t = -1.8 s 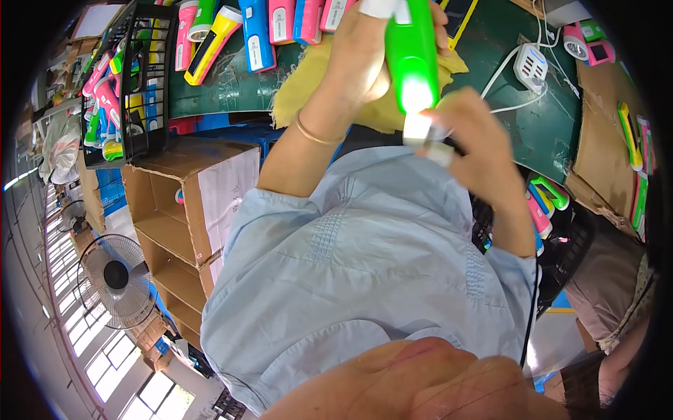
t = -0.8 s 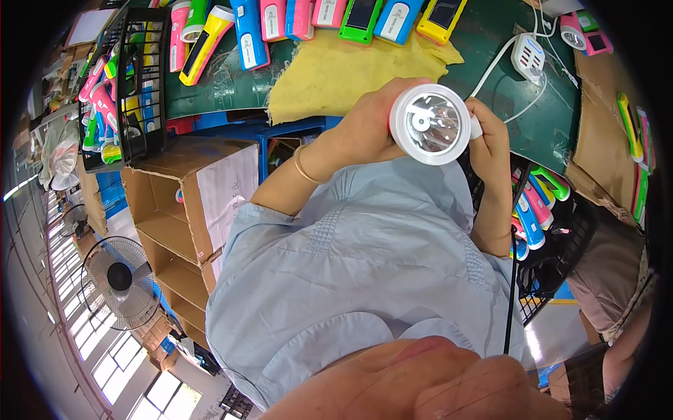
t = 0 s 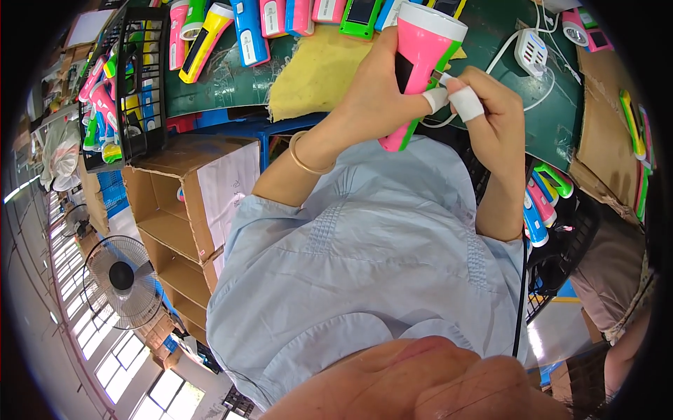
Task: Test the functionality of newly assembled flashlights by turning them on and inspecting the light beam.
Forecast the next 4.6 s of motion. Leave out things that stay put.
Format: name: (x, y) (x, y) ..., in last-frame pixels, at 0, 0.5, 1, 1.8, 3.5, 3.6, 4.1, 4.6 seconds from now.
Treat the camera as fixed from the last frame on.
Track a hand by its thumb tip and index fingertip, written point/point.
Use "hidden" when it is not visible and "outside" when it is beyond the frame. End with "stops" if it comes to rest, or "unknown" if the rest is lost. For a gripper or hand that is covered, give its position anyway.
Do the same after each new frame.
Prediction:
green and pink flashlight: (419, 73) (422, 61) (402, 56) (417, 50) (610, 163) stops
yellow and blue flashlight: hidden hidden hidden hidden outside outside (474, 10) (408, 57)
white USB charging cable: (447, 121) (441, 123) (454, 114) (484, 73) (484, 73) (484, 73) (484, 73) (484, 79)
left hand: (443, 101)/(420, 43) (447, 88)/(412, 33) (417, 35)/(408, 17) outside/(411, 1) outside outside (437, 68)/(427, 41) (422, 31)/(426, 30)
right hand: (450, 87)/(453, 92) (445, 78)/(455, 83) (485, 91)/(473, 59) (410, 75)/(407, 48) (598, 134)/(605, 125) (588, 123)/(593, 108) (459, 32)/(463, 17) (445, 100)/(444, 80)

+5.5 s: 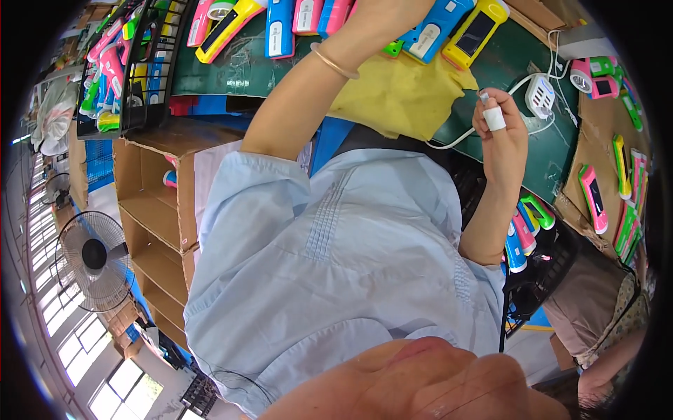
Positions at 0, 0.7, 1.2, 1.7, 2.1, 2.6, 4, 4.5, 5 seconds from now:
yellow and blue flashlight: hidden (435, 53) (442, 63) (436, 63) (455, 76) (452, 70) (468, 52) (457, 59) (447, 59)
white USB charging cable: (465, 135) (457, 142) (494, 110) (454, 141) (473, 131) (464, 136) (481, 124) (489, 113) (489, 113)
left hand: outside outside/(457, 14) (415, 37)/(459, 39) (447, 40)/(460, 35) (468, 93)/(457, 38) (468, 93)/(438, 39) outside/(460, 3) outside outside/(460, 19)
right hand: (489, 102)/(482, 93) (434, 141)/(434, 118) (411, 118)/(443, 102) (471, 117)/(462, 116) (493, 92)/(483, 96) (481, 82)/(481, 87) (446, 91)/(484, 56) (438, 102)/(472, 67) (449, 77)/(441, 63)

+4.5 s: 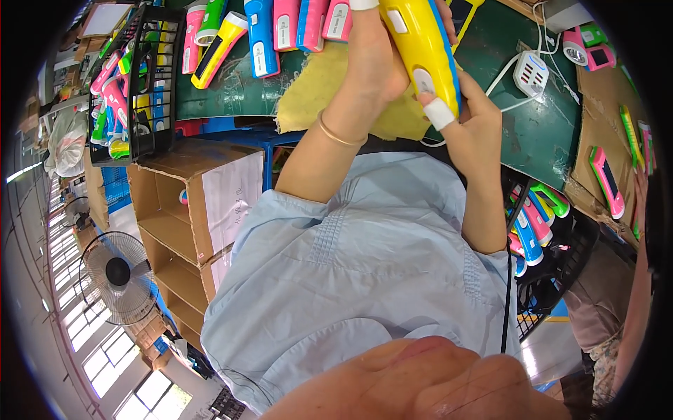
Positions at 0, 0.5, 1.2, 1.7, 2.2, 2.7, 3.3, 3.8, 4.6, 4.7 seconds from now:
yellow and blue flashlight: (423, 50) (419, 52) (610, 137) stops
pink and yellow flashlight: hidden hidden outside outside (413, 89) (419, 110) (424, 110) (427, 108) (407, 79) (407, 78)
left hand: outside outside/(427, 7) outside outside (424, 88)/(427, 70) (444, 109)/(444, 84) (441, 137)/(428, 88) (446, 146)/(450, 93) (424, 131)/(434, 104) (425, 129)/(434, 105)
right hand: (418, 98)/(449, 55) (428, 70)/(422, 57) (609, 145)/(612, 151) (494, 69)/(489, 48) (409, 110)/(422, 85) (488, 69)/(469, 56) (378, 152)/(417, 64) (391, 145)/(428, 60) (390, 119)/(445, 51) (392, 121)/(448, 53)

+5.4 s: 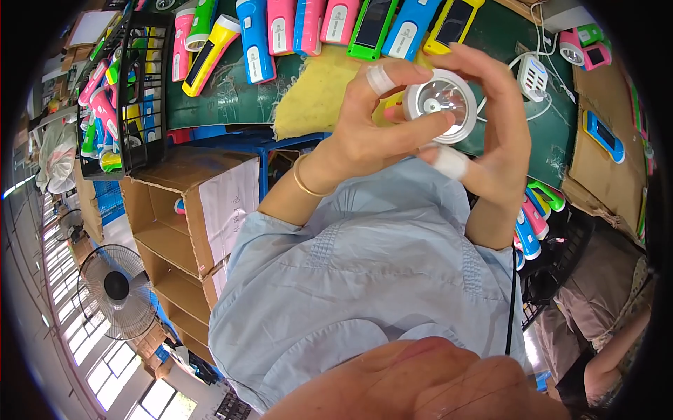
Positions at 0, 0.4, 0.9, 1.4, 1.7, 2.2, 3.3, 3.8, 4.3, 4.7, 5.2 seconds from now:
pink and yellow flashlight: (433, 106) (442, 96) (450, 104) (456, 101) (429, 129) (414, 110) (335, 44) (393, 79) (402, 82) (406, 82) (419, 88)
white USB charging cable: (482, 105) (482, 105) (482, 105) (482, 105) (482, 105) (465, 134) (474, 112) (447, 142) (481, 109) (492, 94) (456, 137)
left hand: (434, 133)/(448, 119) (447, 121)/(454, 92) (451, 129)/(443, 75) (450, 127)/(442, 64) (435, 136)/(429, 84) (428, 98)/(420, 65) outside (408, 17)/(423, 21) (351, 10)/(411, 12) (352, 35)/(406, 21) (428, 75)/(423, 45)
right hand: (423, 135)/(462, 54) (426, 128)/(473, 52) (428, 140)/(484, 67) (459, 85)/(495, 57) (472, 61)/(445, 51) (456, 46)/(445, 52) (414, 150)/(416, 142) (453, 74)/(440, 59) (410, 181)/(398, 171) (417, 103)/(431, 84) (463, 104)/(456, 108)

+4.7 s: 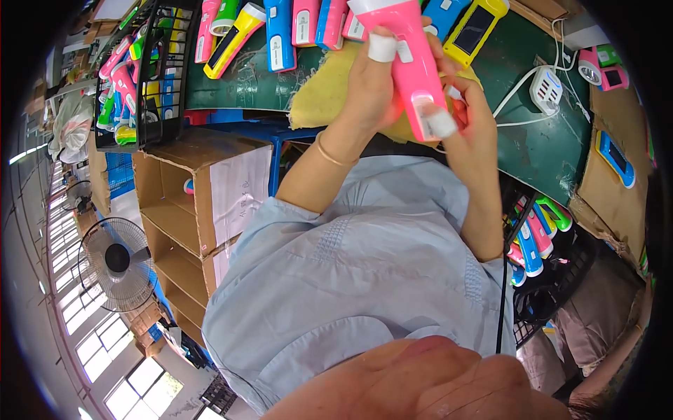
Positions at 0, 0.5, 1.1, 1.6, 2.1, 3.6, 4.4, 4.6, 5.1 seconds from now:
pink and yellow flashlight: (412, 68) (432, 79) (438, 71) (462, 76) (413, 39) (621, 209) (626, 199) stops
yellow and blue flashlight: hidden hidden hidden outside outside outside (570, 229) (429, 79) (441, 62)
white USB charging cable: (505, 101) (467, 141) (459, 148) (519, 107) (489, 139) (498, 109) stops
left hand: (371, 31)/(426, 23) (443, 77)/(440, 48) (456, 94)/(435, 47) (465, 100)/(444, 27) (404, 17)/(408, 9) outside (387, 41)/(427, 5) (443, 74)/(451, 49) (447, 34)/(458, 44)
right hand: (431, 103)/(446, 87) (476, 108)/(468, 112) (467, 89)/(470, 90) (473, 112)/(474, 119) (496, 124)/(504, 93) (619, 219)/(619, 225) (471, 136)/(477, 116) (430, 129)/(442, 108) (479, 123)/(471, 116)

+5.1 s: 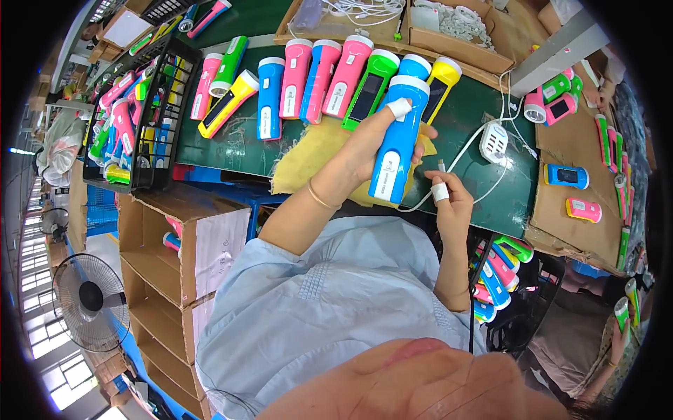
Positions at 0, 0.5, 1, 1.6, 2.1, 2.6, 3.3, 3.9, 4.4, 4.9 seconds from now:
yellow and blue flashlight: (399, 139) (376, 123) (385, 151) (389, 150) (412, 203) (404, 168) (402, 154) (408, 169) (412, 165) (414, 182)
white USB charging cable: (454, 163) (431, 190) (423, 197) (451, 164) (460, 152) (424, 198) (450, 165) (415, 206) (424, 199) (463, 147)
left hand: (407, 108)/(417, 115) (401, 67)/(353, 25) (406, 94)/(413, 106) (356, 103)/(405, 110) (409, 216)/(421, 170) (419, 189)/(400, 121) (412, 164)/(385, 112) (416, 175)/(414, 144) (409, 178)/(413, 138) (423, 191)/(416, 153)
right hand: (435, 181)/(428, 176) (448, 154)/(442, 142) (423, 153)/(417, 145) (392, 219)/(401, 193) (430, 182)/(424, 173) (438, 184)/(436, 188) (416, 185)/(425, 186) (458, 184)/(445, 159) (442, 183)/(442, 154) (374, 185)/(412, 149)

